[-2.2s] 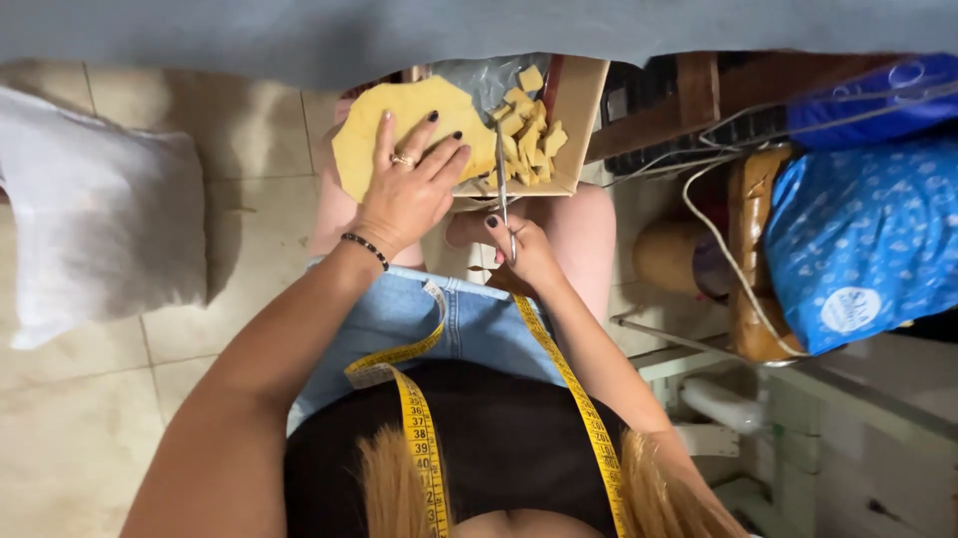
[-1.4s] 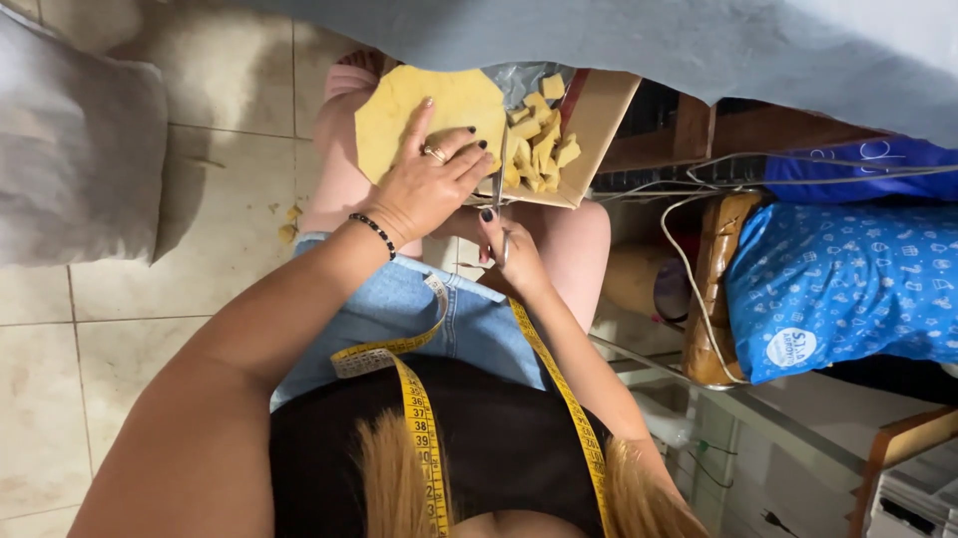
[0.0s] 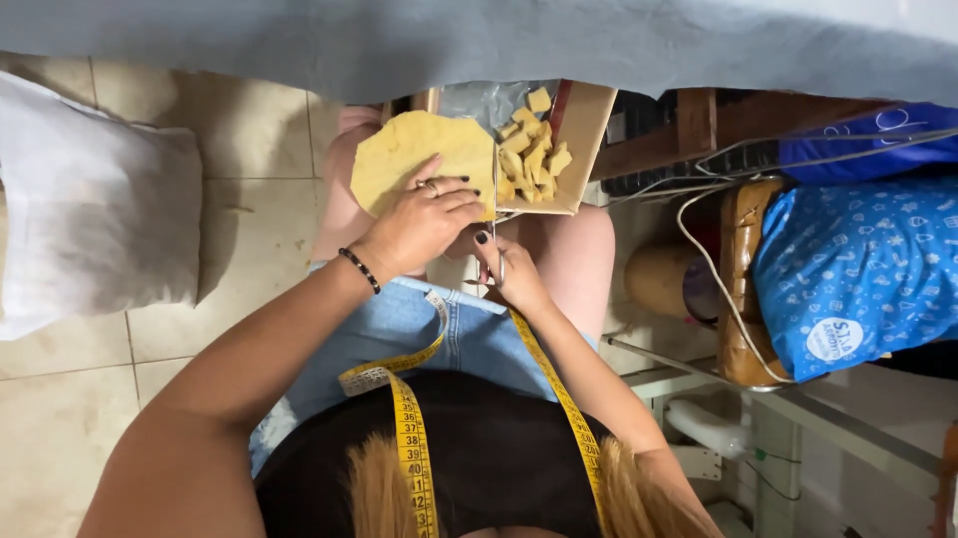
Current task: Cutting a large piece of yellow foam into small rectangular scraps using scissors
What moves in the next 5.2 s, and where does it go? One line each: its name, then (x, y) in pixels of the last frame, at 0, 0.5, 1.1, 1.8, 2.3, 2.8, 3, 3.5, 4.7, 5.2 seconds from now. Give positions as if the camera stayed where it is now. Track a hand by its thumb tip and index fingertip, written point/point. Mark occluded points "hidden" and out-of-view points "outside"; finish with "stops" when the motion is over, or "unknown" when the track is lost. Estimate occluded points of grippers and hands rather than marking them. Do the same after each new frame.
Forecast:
large yellow foam piece: (419, 161) (415, 156) (430, 173) (423, 169) (435, 178) (428, 163) (421, 153) (431, 157) (441, 171) (448, 184)
left hand: (471, 217)/(480, 208) (448, 184)/(469, 169) (459, 205)/(473, 198) (434, 193)/(455, 177) (444, 206)/(467, 200) (403, 200)/(368, 121) (386, 192)/(380, 131) (409, 168)/(343, 108) (410, 178)/(382, 113) (421, 195)/(404, 131)
right hand: (478, 233)/(478, 272) (477, 239)/(483, 278) (486, 239)/(480, 266) (492, 244)/(494, 275) (484, 240)/(483, 261) (488, 235)/(490, 272) (491, 234)/(479, 275) (472, 258)/(477, 276) (479, 259)/(468, 266) (479, 245)/(487, 283)

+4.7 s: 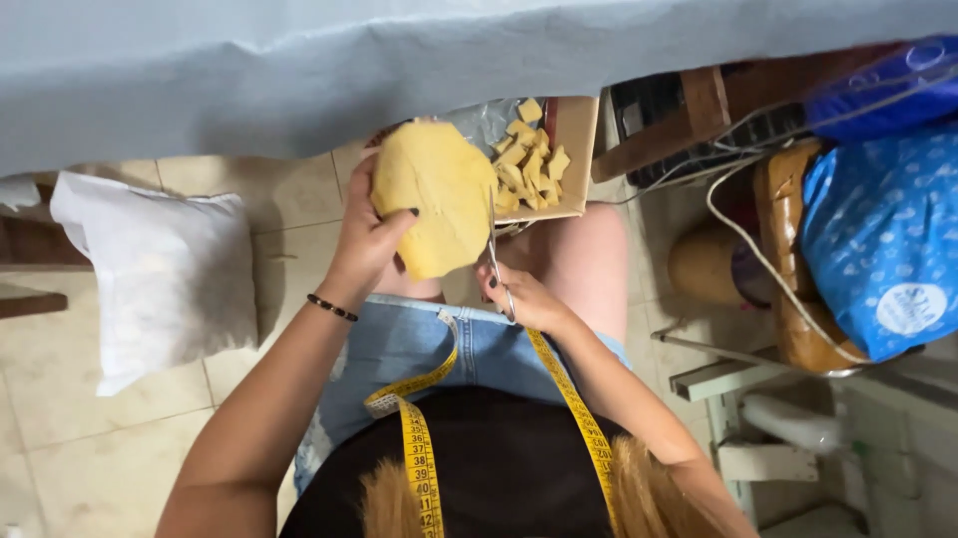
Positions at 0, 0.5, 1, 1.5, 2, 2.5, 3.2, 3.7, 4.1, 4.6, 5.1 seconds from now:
large yellow foam piece: (434, 197) (443, 209) (443, 222) (454, 210) (449, 237) (439, 216) (460, 220) (433, 199) (444, 221) (441, 202) (436, 230)
metal scissors: (494, 254) (503, 242) (493, 252) (500, 227) (493, 258) (493, 237) (504, 241) (496, 235) (498, 243) (496, 234) (493, 250)
left hand: (405, 209)/(372, 153) (418, 223)/(396, 166) (410, 227)/(408, 151) (428, 223)/(416, 145) (428, 237)/(446, 178) (413, 216)/(406, 154) (446, 222)/(456, 157) (420, 182)/(419, 153) (432, 199)/(438, 176) (428, 189)/(422, 156) (410, 207)/(434, 186)
right hand: (483, 275)/(479, 282) (485, 261)/(498, 297) (486, 269)/(488, 296) (488, 249)/(495, 284) (481, 270)/(486, 283) (481, 260)/(492, 292) (486, 255)/(496, 287) (489, 259)/(490, 291) (487, 259)/(488, 281) (482, 259)/(497, 291) (483, 266)/(485, 283)

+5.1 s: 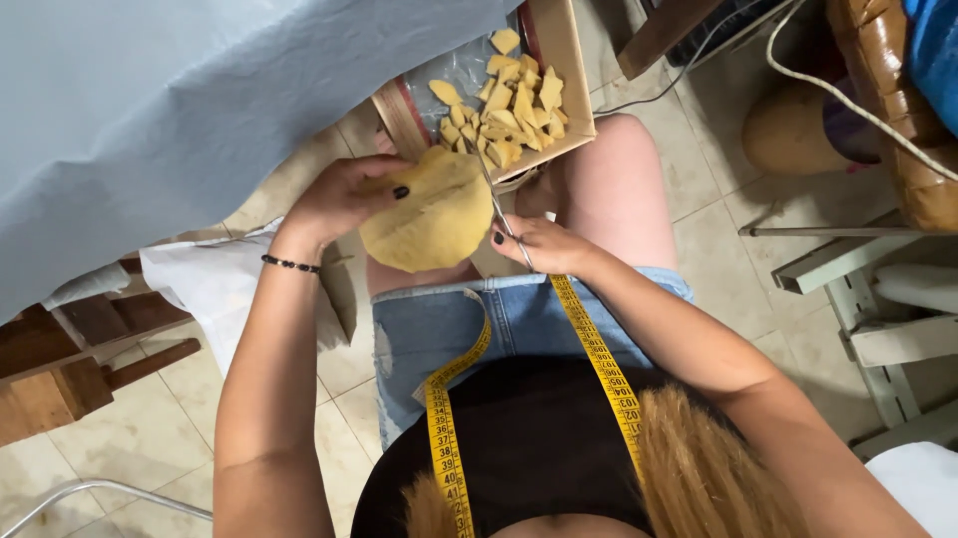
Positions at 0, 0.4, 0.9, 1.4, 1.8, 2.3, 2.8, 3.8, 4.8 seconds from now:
large yellow foam piece: (430, 211) (431, 187) (417, 152) (480, 162) (482, 150) (405, 171) (411, 167) (405, 178) (432, 189)
metal scissors: (498, 211) (502, 193) (523, 170) (585, 139) (573, 146) (523, 167) (498, 204) stops
left hand: (395, 197)/(413, 166) (405, 172)/(400, 137) (397, 186)/(391, 149) (482, 249)/(466, 212) (475, 200)/(450, 168) (365, 162)/(353, 125) (411, 172)/(360, 127) (401, 174)/(361, 151) (428, 165)/(400, 161)
right hand: (488, 233)/(504, 246) (492, 220)/(518, 248) (515, 197)/(500, 225) (506, 182)/(524, 170) (499, 211)/(505, 192) (515, 203)/(499, 206) (498, 238)/(491, 234) (493, 228)/(498, 239) (488, 229)/(515, 254)

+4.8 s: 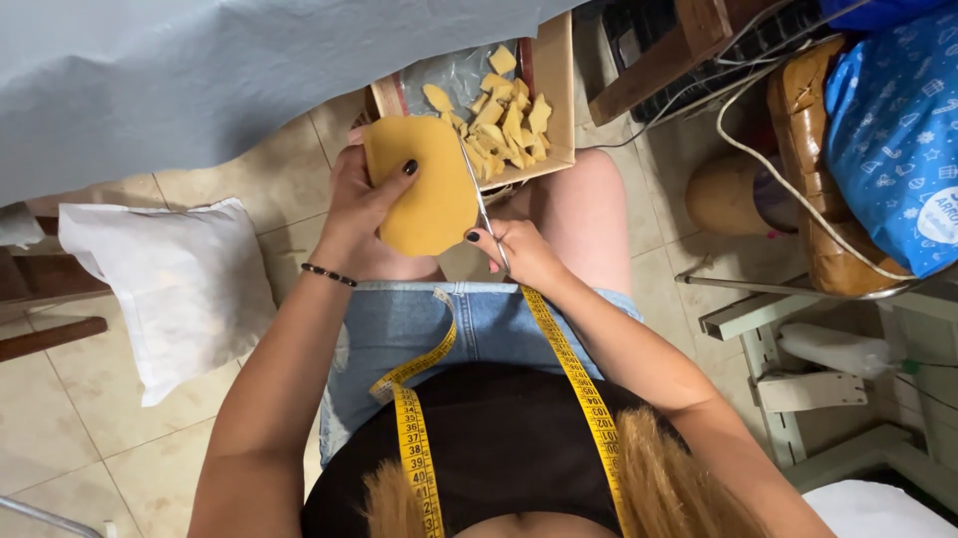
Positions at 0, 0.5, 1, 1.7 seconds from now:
large yellow foam piece: (422, 184) (413, 189) (431, 206) (410, 186)
left hand: (423, 160)/(394, 151) (414, 171)/(388, 148) (445, 193)/(423, 163) (415, 152)/(401, 121)

